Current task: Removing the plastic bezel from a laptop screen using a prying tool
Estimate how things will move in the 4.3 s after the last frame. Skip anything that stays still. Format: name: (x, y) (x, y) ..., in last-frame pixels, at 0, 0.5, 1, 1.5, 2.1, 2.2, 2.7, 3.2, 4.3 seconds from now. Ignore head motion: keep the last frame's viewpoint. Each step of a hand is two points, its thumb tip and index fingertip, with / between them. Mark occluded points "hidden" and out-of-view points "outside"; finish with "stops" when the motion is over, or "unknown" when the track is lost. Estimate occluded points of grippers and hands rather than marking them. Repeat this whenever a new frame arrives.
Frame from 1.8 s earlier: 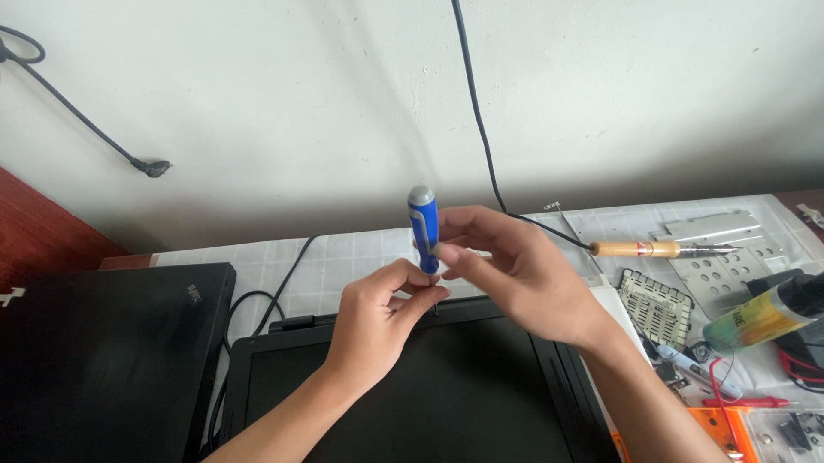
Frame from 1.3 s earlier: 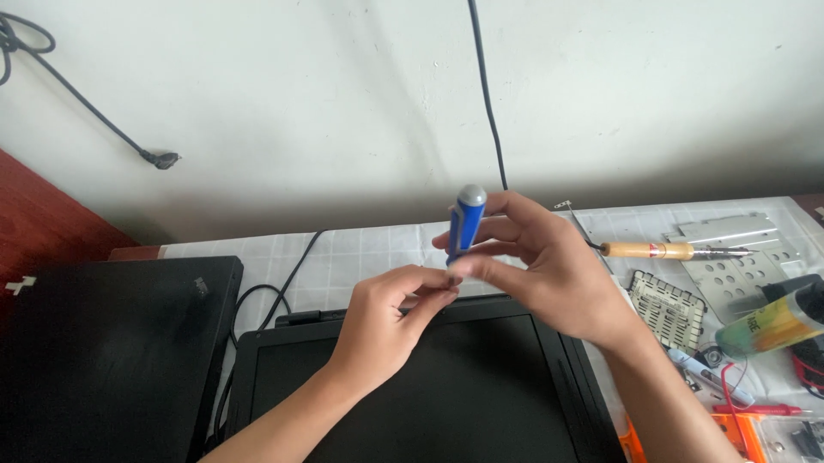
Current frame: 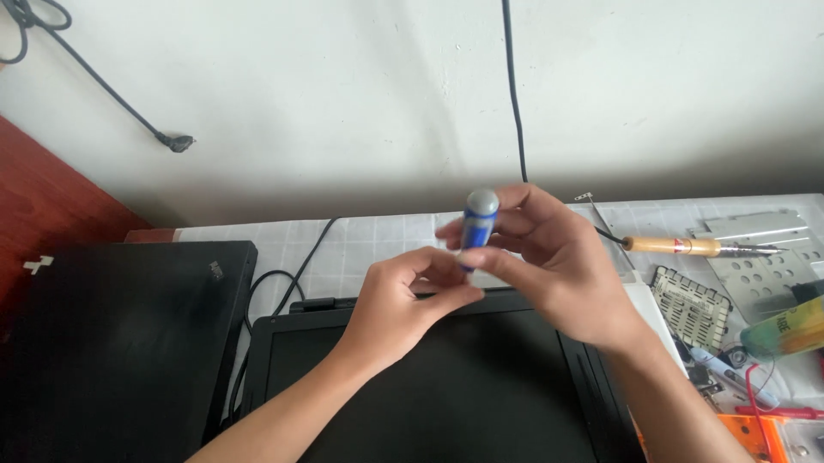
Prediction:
blue and grey screwdriver: (476, 234) (454, 238) (405, 204) (411, 204) (442, 233) (438, 231) (352, 302) (301, 252) (349, 255)
left hand: (477, 293)/(470, 282) (473, 290)/(461, 284) (453, 260)/(443, 254) (455, 263)/(444, 258) (474, 292)/(468, 288) (474, 288)/(467, 285) (375, 336)/(379, 325) (337, 284)/(344, 276) (343, 298)/(358, 285)
right hand: (472, 257)/(475, 222) (480, 256)/(475, 224) (472, 299)/(467, 306) (473, 298)/(470, 309) (681, 408)/(672, 426) (691, 417)/(674, 428) (599, 404)/(579, 385) (391, 236)/(376, 242) (330, 300)/(343, 270)

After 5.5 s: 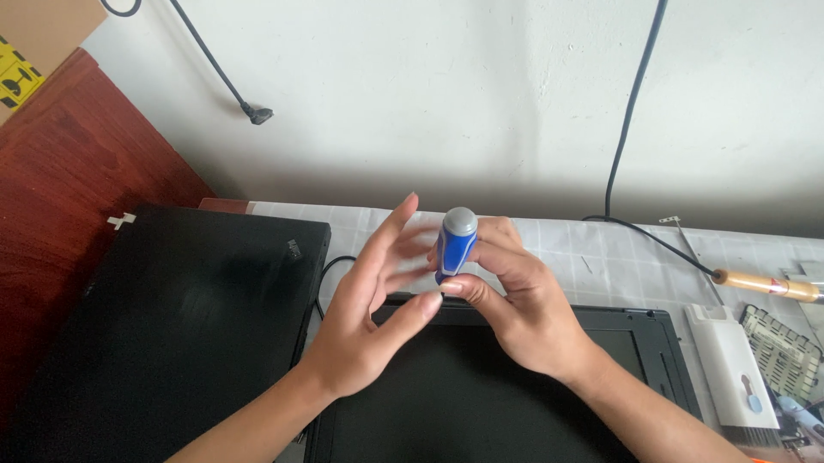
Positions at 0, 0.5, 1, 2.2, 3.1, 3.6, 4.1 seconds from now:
blue and grey screwdriver: (453, 251) (432, 251) (441, 264) (446, 248) (441, 258) (446, 261) (415, 258)
left hand: (435, 297)/(424, 211) (451, 276)/(453, 256) (458, 289)/(451, 239) (481, 274)/(467, 226) (459, 307)/(473, 273) (459, 305)/(450, 294) (452, 302)/(445, 293)
right hand: (448, 283)/(432, 274) (447, 289)/(422, 270) (442, 296)/(426, 284) (441, 305)/(431, 282) (429, 309)/(415, 301) (429, 317)/(438, 309) (435, 308)/(429, 313)

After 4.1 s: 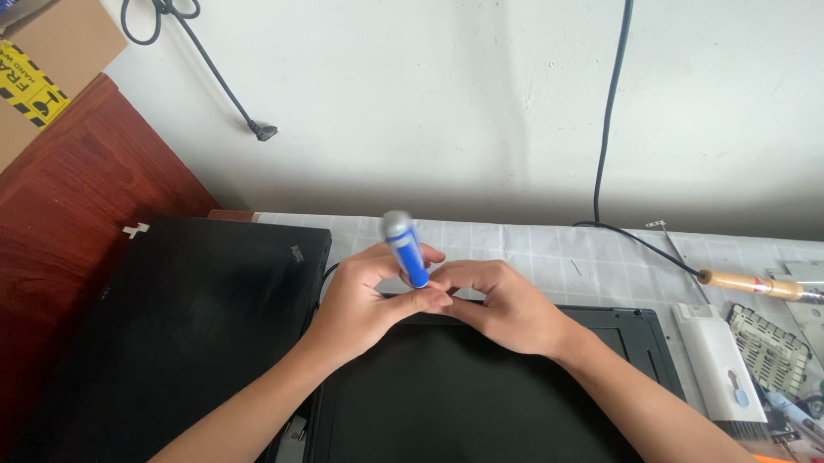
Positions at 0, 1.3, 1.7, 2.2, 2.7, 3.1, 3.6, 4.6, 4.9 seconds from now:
blue and grey screwdriver: (408, 257) (440, 226) (477, 246) (461, 243) (462, 247) (436, 242) (406, 243) (410, 243) (450, 255)
left hand: (443, 297)/(437, 290) (424, 261)/(429, 274) (443, 277)/(461, 273) (449, 297)/(466, 293) (451, 301)/(458, 301) (450, 289)/(435, 291) (445, 294)/(423, 289) (453, 295)/(426, 294) (456, 297)/(450, 293)
right hand: (428, 305)/(423, 310) (440, 301)/(427, 300) (458, 264)/(441, 214) (436, 278)/(425, 261) (428, 291)/(439, 255) (429, 288)/(431, 257) (449, 314)/(436, 308) (433, 311)/(428, 309) (431, 309)/(427, 308)

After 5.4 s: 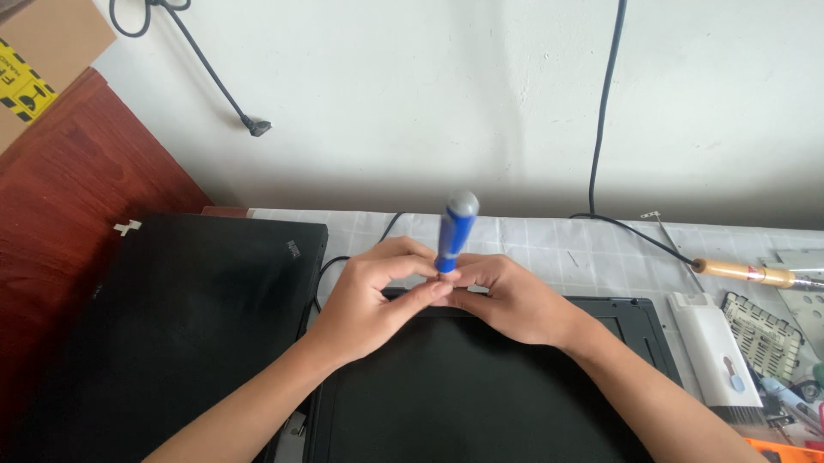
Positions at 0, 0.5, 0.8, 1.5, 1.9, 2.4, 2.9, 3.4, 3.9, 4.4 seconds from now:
blue and grey screwdriver: (452, 240) (408, 240) (394, 235) (383, 273) (386, 268) (336, 233) (283, 232) (309, 228) (343, 240) (312, 238)
left hand: (453, 286)/(450, 282) (445, 278)/(431, 281) (434, 268)/(428, 274) (444, 308)/(437, 308) (445, 305)/(440, 302) (391, 268)/(390, 271) (333, 262)/(338, 259) (335, 265)/(342, 266) (351, 276)/(345, 278) (303, 257)/(322, 214)
right hand: (431, 299)/(420, 300) (432, 305)/(424, 294) (433, 303)/(425, 296) (619, 359)/(604, 346) (756, 436)/(723, 421) (432, 309)/(425, 302) (378, 255)/(363, 249) (362, 264)/(348, 261) (316, 281)/(334, 260) (325, 270)/(300, 259)

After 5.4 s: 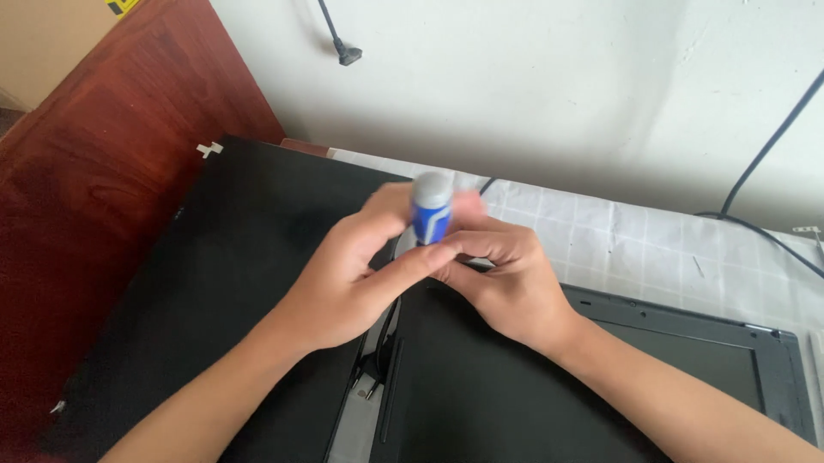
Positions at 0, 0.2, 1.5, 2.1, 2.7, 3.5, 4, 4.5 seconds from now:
blue and grey screwdriver: (431, 219) (430, 212) (398, 196) (406, 196) (455, 208) (438, 195) (455, 210) (430, 199)
left hand: (449, 246)/(464, 209) (466, 251)/(449, 238) (443, 256)/(447, 251) (438, 253)/(445, 243) (460, 263)/(431, 263) (441, 249)/(457, 246) (450, 263)/(425, 258) (439, 246)/(443, 238)
right hand: (427, 259)/(423, 263) (431, 261)/(426, 264) (417, 275)/(420, 271) (427, 263)/(420, 267) (435, 260)/(436, 280) (433, 262)/(417, 266) (430, 262)/(430, 273) (431, 262)/(419, 266)

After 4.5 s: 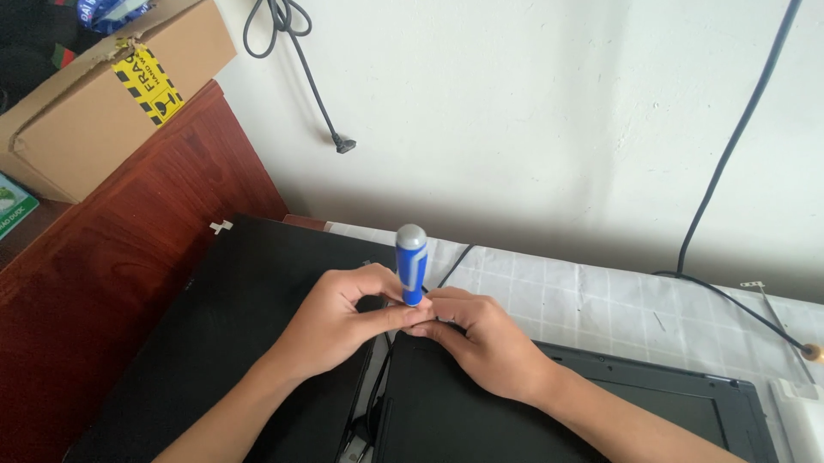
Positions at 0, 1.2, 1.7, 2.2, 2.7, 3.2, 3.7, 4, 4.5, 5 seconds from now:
blue and grey screwdriver: (411, 273) (382, 260) (365, 253) (386, 255) (383, 256) (334, 249) (342, 354) (395, 276) outside outside
black Dell laptop screen with bezel: (551, 417) (551, 417) (551, 417) (551, 417) (551, 417) (551, 417) (551, 417) (551, 417) outside outside
left hand: (420, 313)/(423, 305) (426, 313)/(395, 308) (415, 298)/(390, 303) (425, 303)/(403, 305) (425, 304)/(399, 301) (408, 283)/(397, 287) (411, 315)/(422, 319) (392, 299)/(404, 309) (326, 440)/(348, 434) (396, 403)/(422, 420)
right hand: (414, 327)/(404, 330) (404, 339)/(406, 334) (411, 333)/(410, 331) (420, 321)/(408, 334) (418, 331)/(413, 330) (434, 314)/(435, 313) outside outside outside outside/(792, 446)

